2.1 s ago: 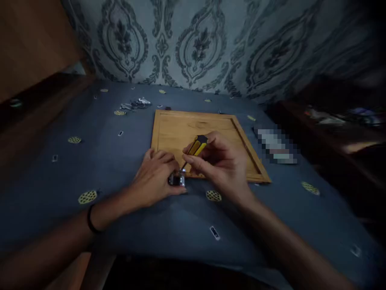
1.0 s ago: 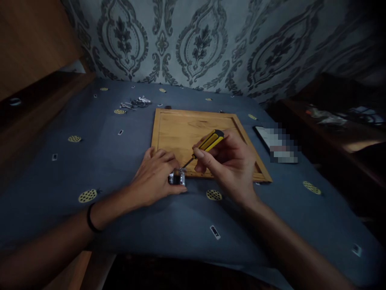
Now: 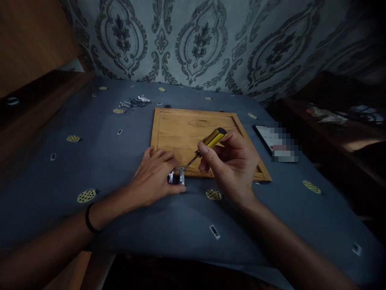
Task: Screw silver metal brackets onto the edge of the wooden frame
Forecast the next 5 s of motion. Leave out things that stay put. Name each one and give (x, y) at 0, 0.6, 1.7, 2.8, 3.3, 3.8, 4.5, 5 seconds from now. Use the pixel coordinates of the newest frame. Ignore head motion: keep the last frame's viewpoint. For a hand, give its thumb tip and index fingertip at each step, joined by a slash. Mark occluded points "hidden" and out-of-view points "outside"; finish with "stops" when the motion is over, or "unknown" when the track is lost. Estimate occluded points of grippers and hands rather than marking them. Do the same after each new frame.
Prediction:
yellow and black screwdriver: (206, 146) (204, 146) (205, 146) (206, 146) (207, 147) (207, 146) (215, 146) (208, 148)
left hand: (185, 190)/(178, 173) (187, 189)/(177, 174) (186, 191)/(178, 171) (174, 189)/(170, 171) (184, 193)/(176, 171) (185, 190)/(178, 172) stops
right hand: (192, 146)/(212, 147) (191, 146)/(208, 151) (191, 149)/(209, 151) (193, 148)/(208, 149) (192, 149)/(208, 151) (192, 149)/(211, 152) (205, 141)/(217, 149) (196, 148)/(210, 152)

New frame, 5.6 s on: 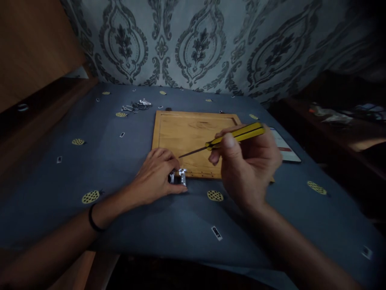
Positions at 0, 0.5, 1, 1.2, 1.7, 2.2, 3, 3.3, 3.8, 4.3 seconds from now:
yellow and black screwdriver: (223, 141) (212, 148) (209, 150) (207, 150) (206, 153) (214, 149) (208, 152) (204, 152) (221, 147) (209, 151)
right hand: (221, 133)/(226, 141) (202, 145)/(212, 152) (194, 148)/(210, 153) (192, 151)/(209, 154) (191, 156)/(205, 155) (200, 145)/(219, 152) (191, 153)/(209, 154) (195, 153)/(201, 155) (213, 141)/(224, 151) (195, 149)/(212, 156)

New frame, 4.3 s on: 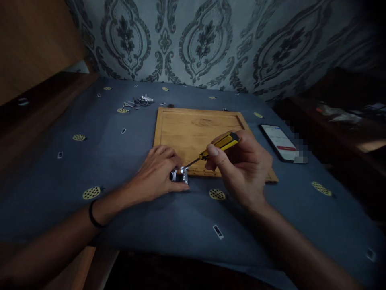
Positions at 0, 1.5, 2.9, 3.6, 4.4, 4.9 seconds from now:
right hand: (200, 146)/(216, 153) (201, 145)/(217, 151) (207, 143)/(219, 152) (199, 151)/(200, 146) (196, 152)/(214, 152) (194, 153)/(210, 144)

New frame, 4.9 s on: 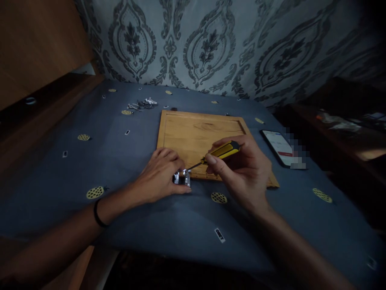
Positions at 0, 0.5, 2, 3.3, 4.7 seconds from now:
right hand: (199, 156)/(214, 148) (197, 163)/(203, 159) (199, 157)/(203, 148) (199, 150)/(210, 159) (197, 157)/(201, 152)

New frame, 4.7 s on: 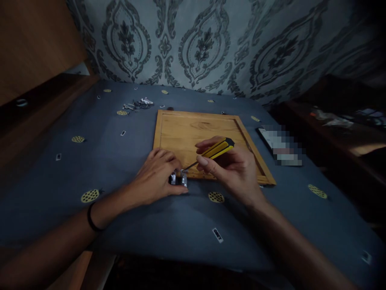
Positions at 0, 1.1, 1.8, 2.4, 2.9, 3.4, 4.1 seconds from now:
right hand: (192, 157)/(196, 152) (201, 150)/(201, 155) (196, 157)/(197, 160) (195, 165)/(192, 166) (197, 158)/(198, 168) (202, 151)/(197, 149) (201, 157)/(193, 156)

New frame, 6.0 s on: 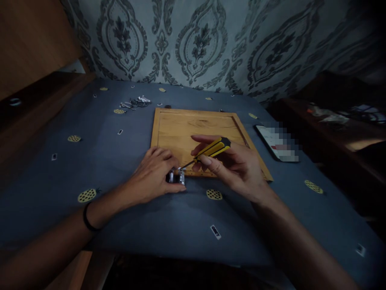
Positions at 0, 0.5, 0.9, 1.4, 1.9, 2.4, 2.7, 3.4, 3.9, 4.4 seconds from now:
yellow and black screwdriver: (207, 153) (205, 154) (210, 151) (208, 149) (206, 148) (207, 151) (210, 153) (210, 144) (206, 146) (206, 148)
right hand: (197, 157)/(189, 146) (189, 163)/(194, 159) (191, 156)/(206, 158) (191, 151)/(205, 155) (189, 152)/(202, 154) (191, 155)/(191, 148) (190, 157)/(201, 161) (198, 145)/(198, 142) (194, 148)/(195, 145) (193, 151)/(193, 145)

